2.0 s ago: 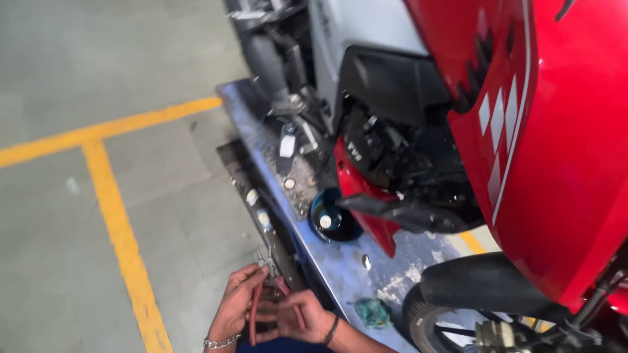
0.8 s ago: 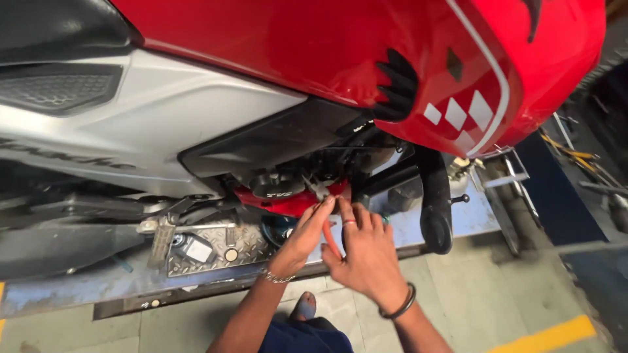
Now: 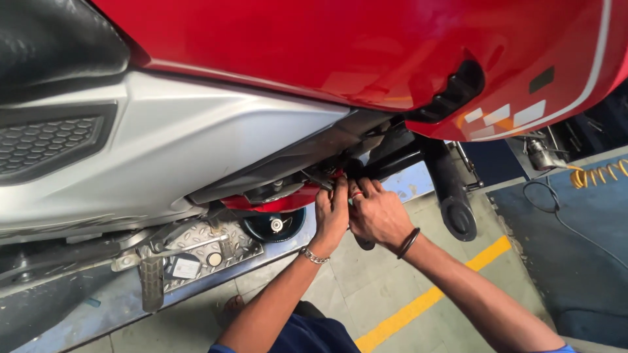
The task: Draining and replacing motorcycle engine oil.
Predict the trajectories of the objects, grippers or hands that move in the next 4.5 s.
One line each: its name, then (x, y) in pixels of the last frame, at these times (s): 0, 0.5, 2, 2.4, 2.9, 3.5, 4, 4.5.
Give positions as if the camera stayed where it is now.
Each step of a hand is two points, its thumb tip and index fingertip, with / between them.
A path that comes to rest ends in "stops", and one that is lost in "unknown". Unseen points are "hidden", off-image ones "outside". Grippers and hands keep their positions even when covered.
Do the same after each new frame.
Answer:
red-handled pliers: (327, 185) (326, 181) (391, 235) (385, 218) (376, 198) (376, 198) hidden hidden
left hand: (344, 180)/(350, 189) (347, 172)/(348, 192) (340, 186)/(336, 188) (334, 178)/(328, 181) (335, 167)/(324, 162) (327, 187)/(331, 194) (230, 279)/(243, 280) outside/(161, 352)
right hand: (350, 212)/(351, 183) (355, 193)/(354, 171) (397, 246)/(396, 244) (366, 202)/(363, 193) (340, 248)/(338, 244) (339, 308)/(328, 302) (306, 200)/(316, 175) (312, 195)/(323, 175)

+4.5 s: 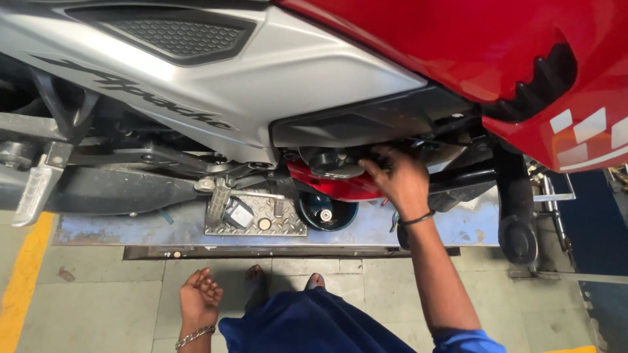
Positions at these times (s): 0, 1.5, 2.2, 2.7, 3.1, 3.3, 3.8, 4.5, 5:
black oil filler cap with dipstick: (380, 162) (380, 178) (380, 177) (383, 171) (378, 175) (380, 173) (374, 179) (378, 174) (392, 166)
left hand: (198, 272)/(207, 272) (218, 263)/(226, 265) (222, 266)/(230, 267) (225, 267)/(235, 267) (233, 271)/(241, 272) stops
right hand: (364, 165)/(377, 152) (375, 181)/(369, 166) (379, 178)/(372, 165) (375, 172)/(374, 161) (371, 176)/(368, 168) (369, 178)/(368, 166) (372, 181)/(365, 169) (367, 179)/(366, 158) (384, 169)/(393, 155)

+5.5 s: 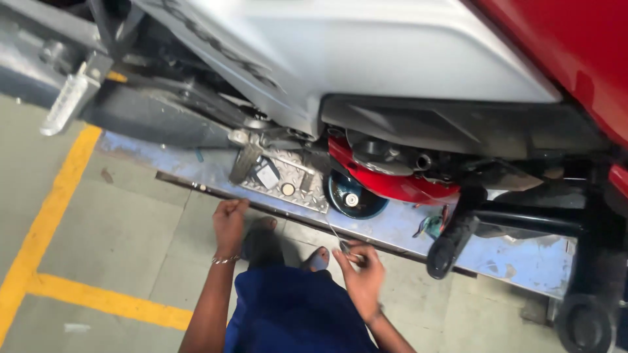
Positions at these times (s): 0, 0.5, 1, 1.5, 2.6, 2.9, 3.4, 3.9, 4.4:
black oil filler cap with dipstick: (344, 247) (316, 205) hidden hidden hidden hidden hidden hidden hidden
grey engine oil bottle: (264, 174) (289, 193) (277, 189) (288, 189) (290, 183) (284, 184) (287, 191) (288, 185) (293, 206)
left hand: (242, 204)/(244, 202) (258, 182)/(261, 169) (271, 186)/(271, 173) (278, 188)/(274, 182) (282, 184)/(282, 176) (271, 177)/(270, 172) (271, 193)/(271, 190) (245, 211)/(247, 218) (266, 201)/(270, 208)
right hand: (338, 251)/(352, 254) (313, 205)/(324, 188) (289, 200)/(292, 184) (290, 200)/(296, 182) (285, 190)/(298, 169) (279, 195)/(295, 170) (284, 201)/(292, 178) (284, 196)/(299, 180) (284, 215)/(308, 198)

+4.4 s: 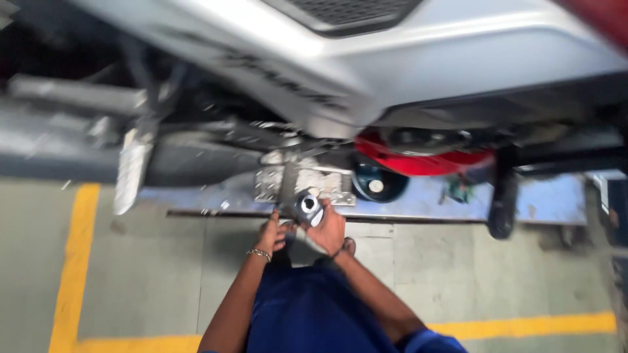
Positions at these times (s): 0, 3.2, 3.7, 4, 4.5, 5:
grey engine oil bottle: (309, 210) hidden hidden hidden (434, 219) (428, 193)
left hand: (277, 212)/(281, 219) (347, 127)/(353, 126) (387, 130)/(393, 130) (378, 156)/(383, 157) (389, 202)/(403, 210) (407, 180)/(425, 186)

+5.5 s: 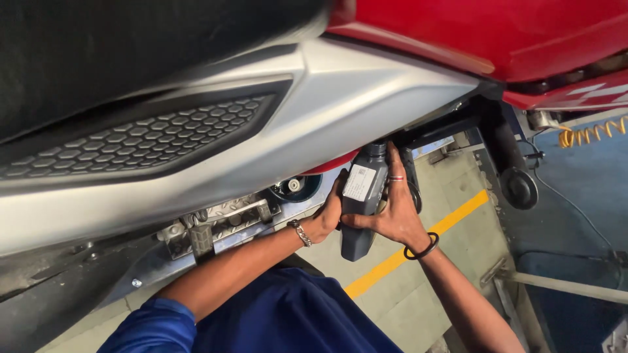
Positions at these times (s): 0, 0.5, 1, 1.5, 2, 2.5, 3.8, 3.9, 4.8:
grey engine oil bottle: (362, 201) (367, 201) (371, 197) (376, 196) (384, 197) (385, 199) (390, 199) (391, 199) (395, 202)
left hand: (341, 178)/(352, 172) (343, 174)/(363, 175) (351, 161)/(375, 170) (355, 159)/(381, 169) (362, 160)/(387, 171) (360, 157)/(391, 176) (363, 152)/(396, 173) (363, 153)/(396, 174) (367, 156)/(399, 179)
right hand: (346, 222)/(393, 142) (351, 217)/(386, 135) (355, 206)/(387, 121) (358, 204)/(390, 121) (367, 203)/(398, 123) (367, 204)/(398, 125) (375, 203)/(400, 120) (376, 203)/(402, 119) (381, 206)/(410, 119)

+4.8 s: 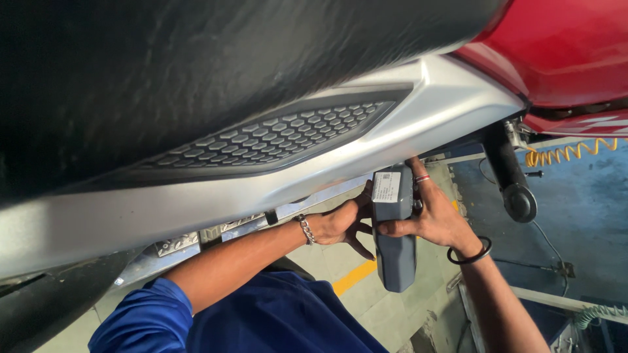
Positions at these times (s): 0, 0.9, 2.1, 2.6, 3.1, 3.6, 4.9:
right hand: (384, 231)/(409, 148) (387, 232)/(410, 152) (390, 234)/(412, 151) (389, 234)/(408, 153) (390, 233)/(408, 153) (392, 233)/(412, 153) (399, 234)/(419, 157)

